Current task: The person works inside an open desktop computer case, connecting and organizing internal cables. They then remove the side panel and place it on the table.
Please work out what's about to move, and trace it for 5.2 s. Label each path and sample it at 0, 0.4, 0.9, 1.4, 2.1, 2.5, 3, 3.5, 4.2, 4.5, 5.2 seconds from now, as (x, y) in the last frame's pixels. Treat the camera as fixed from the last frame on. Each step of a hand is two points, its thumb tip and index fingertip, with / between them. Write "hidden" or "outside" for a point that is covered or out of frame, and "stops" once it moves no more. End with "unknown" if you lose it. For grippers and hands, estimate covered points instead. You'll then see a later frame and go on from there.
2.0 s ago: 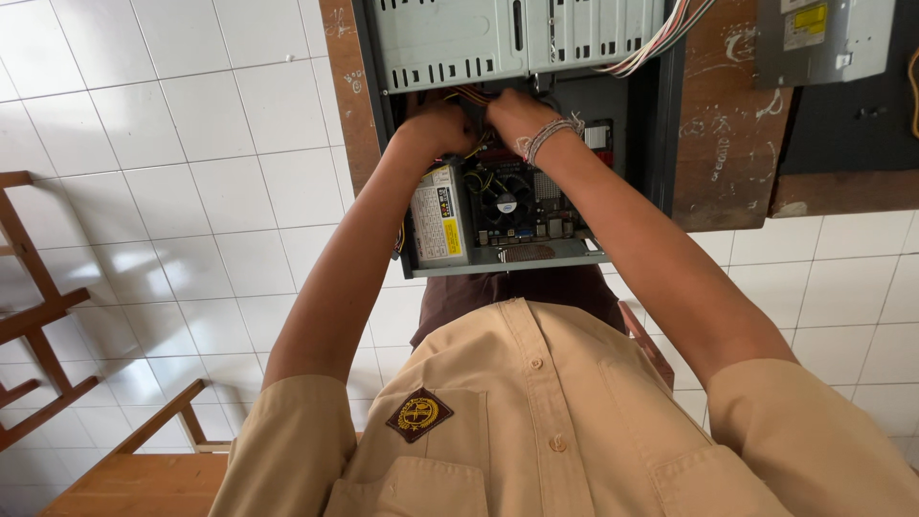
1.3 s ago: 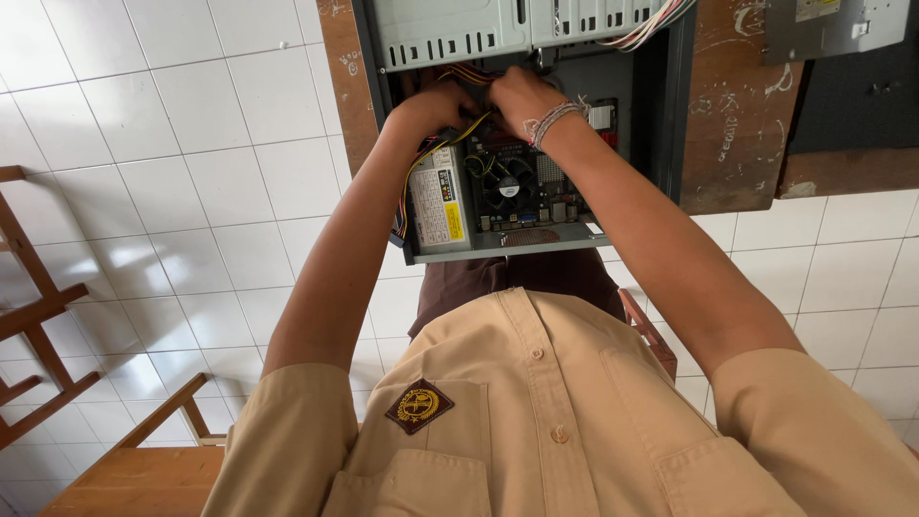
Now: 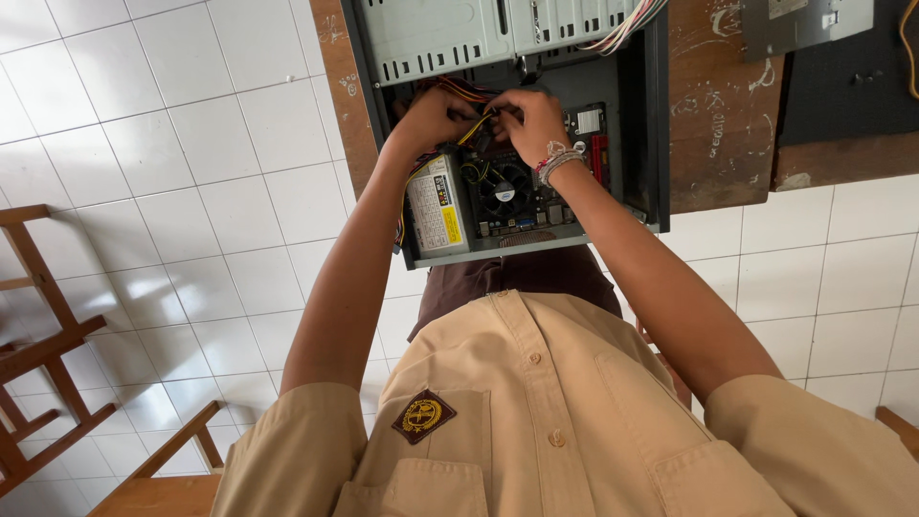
left hand: (469, 127)/(480, 126) (467, 123)/(478, 124) (470, 122)/(477, 121) (478, 125)/(484, 122) (477, 129)/(480, 122) (473, 133)/(475, 120) (462, 136)/(456, 136) (462, 131)/(464, 130) (456, 138)/(464, 137) (454, 138)/(462, 136) (467, 137)/(482, 123)
right hand: (499, 112)/(485, 112) (498, 114)/(487, 112) (490, 124)/(485, 117) (489, 130)/(491, 117) (482, 115)/(487, 111) (506, 122)/(487, 118) (503, 130)/(487, 140) (508, 131)/(492, 140) (508, 138)/(497, 142) (506, 131)/(504, 136) (503, 131)/(486, 122)

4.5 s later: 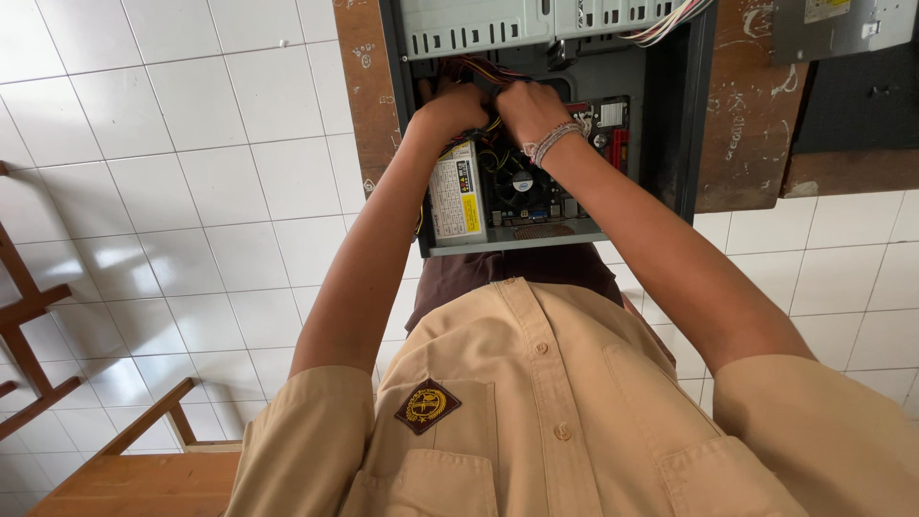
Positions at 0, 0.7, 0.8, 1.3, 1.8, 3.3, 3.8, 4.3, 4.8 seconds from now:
multicolored power supply cable bundle: (488, 93) (497, 97) (504, 100) (503, 109) (493, 101) (477, 101) (481, 102) (486, 102) (489, 87)
left hand: (474, 120)/(481, 118) (487, 119)/(502, 106) (493, 122)/(503, 105) (496, 134)/(502, 104) (486, 152)/(517, 128) (500, 224)/(509, 209) (501, 218)/(484, 183) (507, 219)/(497, 189) (480, 169)/(485, 109)
right hand: (528, 117)/(525, 121) (531, 116)/(514, 105) (534, 119)/(512, 103) (496, 189)/(492, 185) (528, 174)/(524, 154) (515, 95)/(517, 82) (537, 80)/(534, 98) (537, 81)/(542, 87) (523, 91)/(505, 102)

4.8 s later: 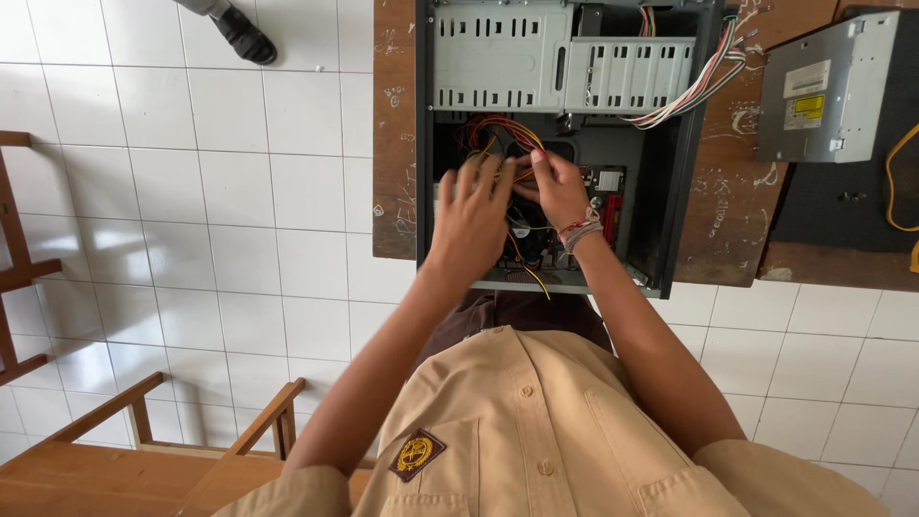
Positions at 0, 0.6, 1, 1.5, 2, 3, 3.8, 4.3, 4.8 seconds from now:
multicolored power supply cable bundle: (505, 144) (519, 150) (521, 147) (526, 143) (511, 152) (492, 147) stops
left hand: (487, 214)/(499, 163) (528, 197)/(530, 164) (529, 193)/(526, 172) (534, 195)/(526, 158) (499, 200)/(500, 191) stops
right hand: (536, 151)/(518, 158) (556, 142)/(538, 154) (543, 148)/(538, 155) (536, 182)/(541, 169) (527, 197)/(529, 180) (525, 162)/(527, 171) (513, 164)/(522, 170) stops

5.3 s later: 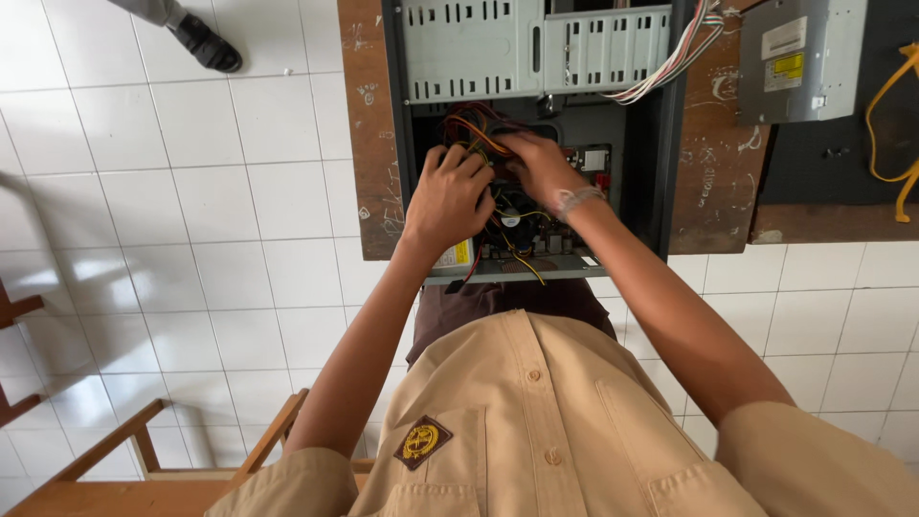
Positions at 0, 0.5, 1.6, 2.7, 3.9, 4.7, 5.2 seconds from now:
multicolored power supply cable bundle: (480, 135) (496, 144) (524, 151) (505, 154) (497, 145) (500, 151) (487, 142)
left hand: (485, 187)/(485, 178) (492, 188)/(496, 168) (552, 212)/(531, 225) (529, 211)/(539, 193) (473, 237)/(470, 237) (376, 194)/(392, 192) (416, 222)/(375, 200)
right hand: (503, 155)/(494, 140) (558, 219)/(555, 197) (622, 167)/(617, 130) (590, 216)/(601, 206) (632, 175)/(647, 180) (600, 187)/(611, 161) (555, 186)/(570, 165)

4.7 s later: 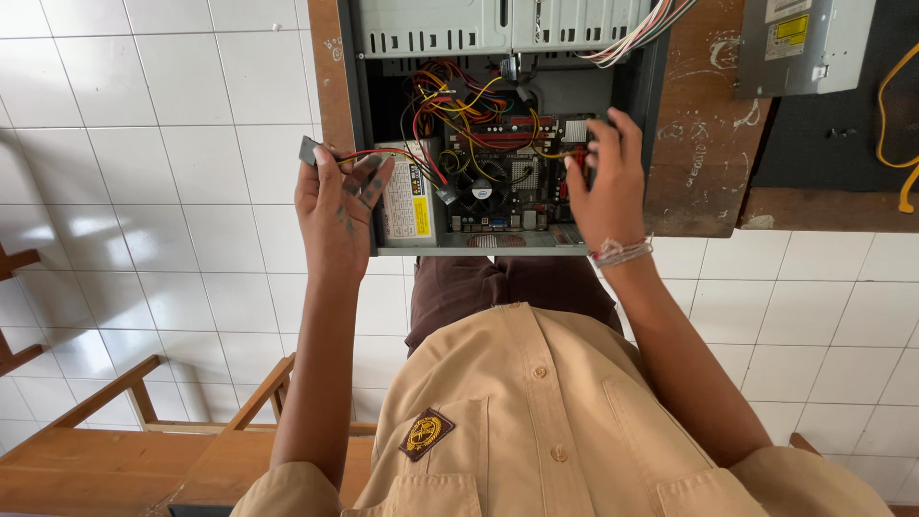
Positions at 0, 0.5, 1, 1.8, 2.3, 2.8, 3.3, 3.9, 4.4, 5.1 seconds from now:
multicolored power supply cable bundle: (459, 112) (464, 105) (462, 111) (459, 109) (454, 110) (445, 111) stops
left hand: (319, 153)/(339, 152) (367, 186)/(329, 161) (441, 207)/(459, 189) (486, 207)/(488, 198) (461, 229)/(476, 203) (414, 202)/(437, 192) (418, 211)/(438, 206) stops
right hand: (572, 158)/(585, 129) (535, 156)/(553, 134) (527, 156)/(525, 149) (496, 213)/(495, 198) (492, 224)/(495, 218) (495, 216)/(507, 217) (491, 226)/(500, 218) (498, 221)/(500, 219) (489, 220)/(487, 216) (490, 216)/(498, 223)

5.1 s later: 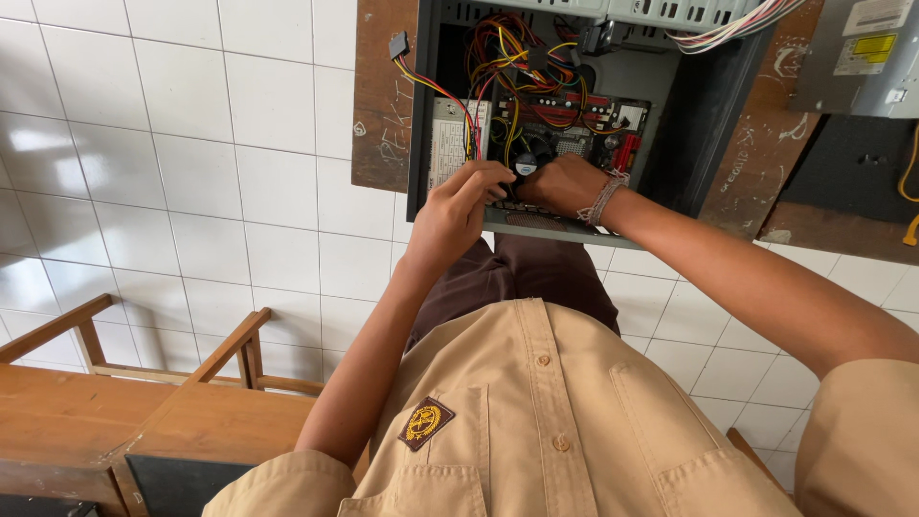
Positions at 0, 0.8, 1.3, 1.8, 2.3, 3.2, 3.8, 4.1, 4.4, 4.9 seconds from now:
multicolored power supply cable bundle: (513, 69) (512, 67) (510, 69) (506, 70) (507, 68) (505, 69) (521, 65) (539, 68) (545, 79) (544, 77)
left hand: (485, 179)/(511, 181) (485, 179)/(512, 179) (485, 258)/(502, 274) (511, 231)/(511, 225) (506, 227)/(508, 220) (495, 229)/(500, 220) (504, 163)/(466, 90) (515, 146)/(499, 79) (546, 155)/(560, 93) (486, 116)/(500, 65)
right hand: (527, 192)/(535, 200) (528, 190)/(533, 198) (521, 195)/(524, 201) (526, 194)/(521, 200) (523, 197)/(522, 202) (525, 196)/(529, 206) (581, 118)/(582, 105) (602, 105)/(616, 107) (610, 137)/(615, 123) (615, 164)/(612, 153)

